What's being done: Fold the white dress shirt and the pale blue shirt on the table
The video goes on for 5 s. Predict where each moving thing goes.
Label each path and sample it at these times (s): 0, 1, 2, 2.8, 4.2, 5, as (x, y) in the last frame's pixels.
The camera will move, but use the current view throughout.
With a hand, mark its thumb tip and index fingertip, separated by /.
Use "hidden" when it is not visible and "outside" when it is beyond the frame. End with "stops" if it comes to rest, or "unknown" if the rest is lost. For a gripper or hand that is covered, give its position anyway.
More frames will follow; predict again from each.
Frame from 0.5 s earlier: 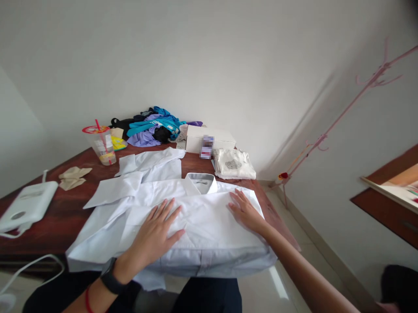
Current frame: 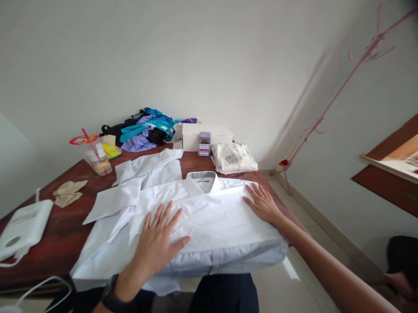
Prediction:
left hand: (187, 236)/(183, 209) (186, 235)/(183, 209) (188, 236)/(182, 209) (185, 238)/(182, 211) (186, 239)/(183, 213) (192, 218)/(190, 204)
right hand: (245, 198)/(247, 186) (243, 206)/(242, 192) (262, 218)/(262, 201) (242, 215)/(240, 200) (242, 216)/(241, 200) (218, 195)/(215, 192)

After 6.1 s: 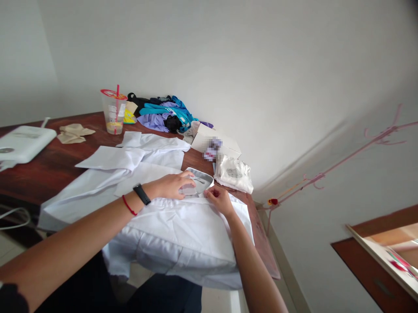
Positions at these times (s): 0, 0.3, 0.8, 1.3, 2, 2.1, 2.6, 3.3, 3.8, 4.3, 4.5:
white dress shirt: (182, 222) (182, 222) (182, 223) (182, 222) (180, 220) (180, 219) (177, 216) (174, 214) stops
left hand: (181, 192)/(195, 188) (185, 184)/(191, 187) (186, 193)/(193, 191) (180, 189)/(194, 190) (195, 204)/(194, 200) (195, 204)/(195, 200) (197, 203)/(204, 200) (200, 202)/(205, 201) (201, 202)/(206, 201) (198, 207)/(208, 201) (198, 209)/(207, 200)
right hand: (205, 191)/(207, 196) (202, 196)/(207, 200) (201, 198)/(205, 200) (203, 195)/(205, 197) (218, 184)/(219, 186) (217, 184)/(218, 185) (216, 183)/(216, 182) (209, 191)/(215, 183) (219, 184)/(220, 184) (224, 182)/(225, 181) (226, 181)/(226, 181)

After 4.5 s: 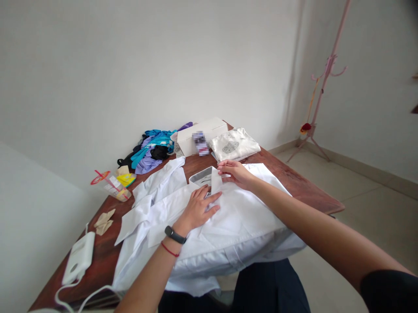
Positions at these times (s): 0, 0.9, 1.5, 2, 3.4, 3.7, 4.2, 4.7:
white dress shirt: (209, 220) (209, 226) (216, 226) stops
left hand: (218, 207)/(221, 194) (219, 209)/(222, 199) (213, 202)/(215, 202) (209, 200)/(208, 188) (202, 206)/(203, 193) (203, 205)/(204, 188) (204, 202)/(205, 186) (205, 202)/(207, 189)
right hand: (218, 169)/(220, 167) (218, 172)/(212, 172) (216, 192)/(214, 189) (217, 194)/(212, 189) (210, 199)/(214, 200) stops

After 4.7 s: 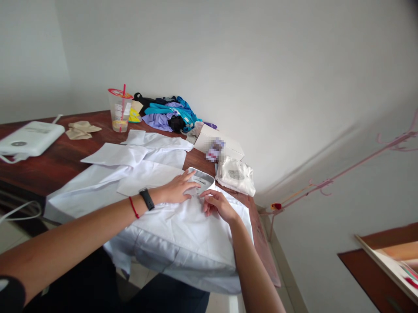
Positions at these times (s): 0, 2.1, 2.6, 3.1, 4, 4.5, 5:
white dress shirt: (183, 223) (179, 221) (180, 222) (180, 220) (181, 219) (175, 222) (174, 224)
left hand: (189, 195)/(200, 187) (120, 192)/(122, 177) (138, 175)/(136, 154) (128, 146)/(105, 130) (157, 208)/(171, 202) (157, 241)/(174, 230) (154, 233)/(153, 221)
right hand: (205, 196)/(201, 198) (207, 194)/(206, 198) (206, 194)/(205, 198) (206, 194)/(204, 197) (206, 192)/(203, 202) (195, 196)/(203, 206) (236, 188)/(232, 190)

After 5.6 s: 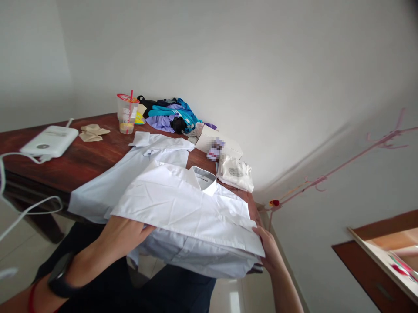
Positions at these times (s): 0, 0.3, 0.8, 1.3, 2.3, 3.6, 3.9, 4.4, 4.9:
left hand: (155, 219)/(163, 204) (154, 225)/(163, 214) (193, 227)/(205, 224) (204, 183)/(205, 182) (194, 184)/(199, 185) (201, 191)/(209, 196) (204, 192)/(208, 196) (208, 192)/(206, 192) (209, 190)/(206, 192)
right hand: (251, 227)/(251, 233) (247, 225)/(253, 235) (228, 208)/(229, 206) (210, 182)/(208, 185) (199, 194)/(204, 182) (202, 196)/(210, 174) (204, 198)/(210, 174) (203, 201)/(213, 173) (203, 200)/(214, 174)

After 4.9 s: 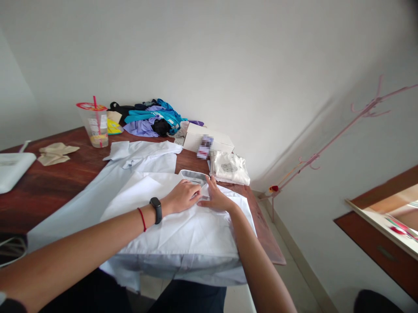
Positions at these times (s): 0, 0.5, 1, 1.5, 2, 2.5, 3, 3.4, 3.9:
white dress shirt: (182, 224) (182, 224) (178, 224) (172, 226) (171, 223) (159, 208) (157, 213) (157, 216) (155, 215)
left hand: (201, 195)/(199, 197) (199, 200)/(203, 191) (190, 179)/(186, 171) unknown
right hand: (198, 206)/(206, 175) (214, 196)/(209, 174) (205, 189)/(208, 174) (201, 190)/(206, 173) (202, 180)/(204, 166) (187, 162)/(188, 148) (219, 192)/(219, 187) (227, 227)/(230, 216) (234, 209)/(229, 213)

